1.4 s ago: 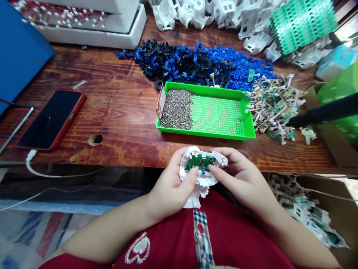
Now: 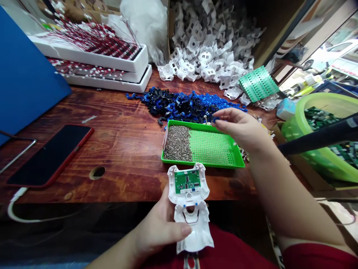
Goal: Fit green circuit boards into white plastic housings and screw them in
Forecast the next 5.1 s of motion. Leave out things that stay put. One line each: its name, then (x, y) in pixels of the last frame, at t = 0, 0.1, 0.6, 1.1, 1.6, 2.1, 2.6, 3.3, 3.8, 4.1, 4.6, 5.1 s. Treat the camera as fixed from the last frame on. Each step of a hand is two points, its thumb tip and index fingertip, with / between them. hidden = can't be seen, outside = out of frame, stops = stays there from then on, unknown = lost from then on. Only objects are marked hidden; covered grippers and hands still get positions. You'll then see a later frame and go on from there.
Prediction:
white plastic housing with green circuit board: (190, 205) (193, 207) (201, 205) (201, 202) (200, 200) (199, 199) (201, 204) (207, 152) (207, 142) stops
small round blue button: (214, 120) (217, 132) (208, 217) (204, 213) (200, 209) (199, 210) (199, 210) (203, 171) (206, 148) stops
small green circuit board with ribbon wire: (209, 122) (209, 122) (209, 122) (209, 122) (209, 122) (209, 122) (209, 122) (214, 118) (219, 115) (226, 158) (219, 168) (217, 162)
left hand: (192, 232)/(192, 185) (194, 237)/(190, 183) (211, 233)/(197, 183) (213, 221)/(199, 180) (209, 219)/(196, 179) (209, 220)/(191, 178) (213, 213)/(201, 189) (221, 155)/(221, 150) (209, 177)/(193, 148) (204, 168)/(220, 151) (197, 175)/(215, 158) (208, 172)/(213, 160)
right hand: (216, 124)/(213, 116) (218, 138)/(217, 128) (220, 230)/(208, 219) (214, 224)/(200, 211) (212, 218)/(205, 210) (210, 215)/(204, 207) (257, 175)/(258, 168) (223, 125)/(218, 126) (220, 109)/(218, 110) (221, 140)/(219, 145) (231, 178)/(226, 170) (231, 172)/(224, 164)

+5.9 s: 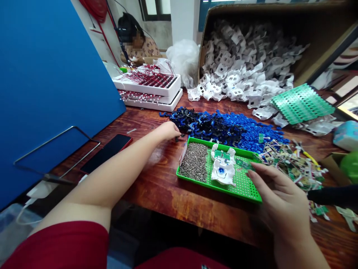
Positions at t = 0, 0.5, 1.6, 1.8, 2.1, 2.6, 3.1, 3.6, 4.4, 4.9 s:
small green circuit board with ribbon wire: (243, 164) (228, 191) (224, 214) (224, 215) (222, 212) (220, 210) (224, 214) (220, 217) (222, 210) (242, 152)
black plastic bracket: hidden (221, 211) (219, 218) (219, 218) (218, 215) (217, 215) (218, 214) (216, 219) (219, 217) (239, 154)
left hand: (184, 132)/(182, 133) (219, 219)/(224, 211) (219, 226)/(225, 218) (220, 225)/(226, 217) (219, 218)/(224, 208) (219, 218)/(222, 213) (218, 222)/(223, 212) (216, 227)/(222, 215) (219, 214)/(214, 207) (218, 213)/(217, 196)
right hand: (250, 178)/(253, 166) (236, 207)/(237, 193) (236, 232)/(231, 219) (236, 234)/(231, 219) (234, 231)/(227, 219) (231, 231)/(225, 220) (229, 233)/(229, 209) (232, 238)/(221, 217) (224, 234)/(226, 207) (242, 164)/(245, 149)

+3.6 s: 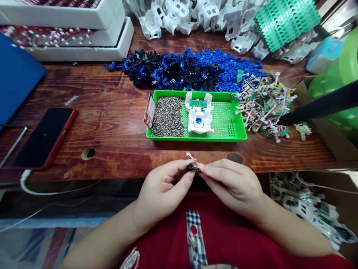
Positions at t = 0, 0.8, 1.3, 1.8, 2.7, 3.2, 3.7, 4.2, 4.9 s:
white plastic housing with green circuit board: (199, 114) (199, 114) (199, 114) (199, 114) (200, 113) (200, 141) (197, 143) (196, 149) (195, 150)
small round blue button: (199, 120) (199, 120) (199, 120) (199, 120) hidden hidden hidden (195, 156) hidden
small green circuit board with ribbon wire: (194, 167) (195, 159) (213, 87) (199, 109) (205, 116) (197, 155) (191, 164) (205, 145) (190, 165)
black plastic bracket: (192, 169) (195, 166) (211, 95) (200, 113) (205, 123) (198, 164) (191, 173) (205, 152) (191, 170)
left hand: (192, 175)/(198, 164) (194, 164)/(188, 159) (191, 164)/(190, 148) (198, 142)/(197, 127) (200, 130)/(198, 125) (192, 173)/(196, 161) (192, 173)/(188, 162) (198, 176)/(199, 156) (195, 175)/(195, 152)
right hand: (208, 179)/(195, 166) (201, 178)/(200, 156) (214, 107)/(217, 85) (204, 121)/(202, 107) (214, 132)/(209, 113) (208, 176)/(203, 154) (198, 182)/(191, 162) (212, 164)/(211, 144) (203, 181)/(193, 162)

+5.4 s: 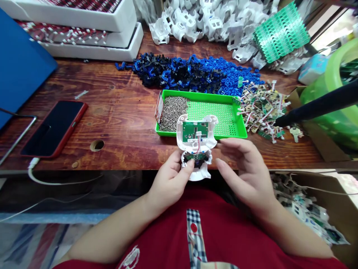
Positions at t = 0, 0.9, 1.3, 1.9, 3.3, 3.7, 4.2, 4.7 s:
white plastic housing with green circuit board: (196, 147) (199, 152) (197, 151) (192, 148) (196, 153) (191, 156) (196, 157) (198, 159)
small green circuit board with ribbon wire: (195, 156) (198, 162) (196, 160) (192, 156) (198, 164) (193, 168) (198, 168) (198, 168)
black plastic bracket: (196, 161) (198, 165) (197, 164) (194, 162) (197, 167) (193, 171) (197, 171) (198, 172)
left hand: (195, 162)/(199, 147) (197, 169)/(200, 154) (197, 166)/(200, 151) (195, 161)/(193, 146) (203, 170)/(200, 151) (200, 175)/(198, 158) (199, 176)/(201, 155) (198, 175)/(202, 160)
right hand: (218, 166)/(221, 143) (210, 167)/(206, 160) (206, 164)/(204, 158) (202, 168)/(203, 158) (210, 168)/(206, 168) (206, 175)/(205, 172) (206, 172)/(201, 164) (205, 174)/(201, 164)

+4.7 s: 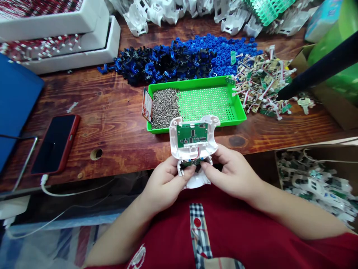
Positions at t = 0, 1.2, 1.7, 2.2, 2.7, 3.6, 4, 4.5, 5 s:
white plastic housing with green circuit board: (194, 152) (195, 152) (195, 162) (198, 160) (204, 159) (203, 156) stops
small green circuit board with ribbon wire: (195, 161) (194, 161) (194, 173) (197, 168) (204, 167) (204, 162) stops
black plastic bracket: (195, 166) (195, 166) (196, 169) (198, 173) (206, 171) (205, 165) stops
black electric screwdriver: (323, 69) (323, 69) (323, 69) (323, 69) outside hidden hidden hidden hidden
left hand: (195, 169)/(198, 152) (193, 167)/(196, 154) (186, 184)/(194, 168) (200, 174)/(203, 156) (218, 176)/(218, 160) (215, 164)/(217, 157) (215, 163)/(214, 152) stops
right hand: (203, 167)/(197, 157) (196, 174)/(192, 155) (196, 183)/(188, 162) (214, 190)/(200, 169) (338, 48)/outside (279, 24)/(275, 29) (269, 28)/(270, 32) unknown

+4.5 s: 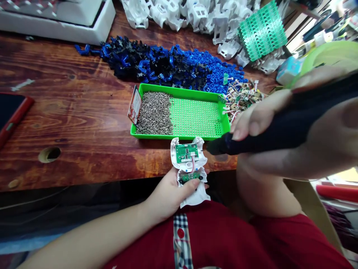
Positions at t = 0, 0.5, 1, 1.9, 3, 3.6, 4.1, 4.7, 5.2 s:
left hand: (202, 180)/(201, 168) (202, 181)/(200, 167) (203, 182)/(200, 165) (202, 190)/(200, 169) (204, 183)/(200, 168) (206, 188)/(204, 172) (203, 189)/(205, 171) (204, 189)/(204, 173) (204, 186)/(204, 169)

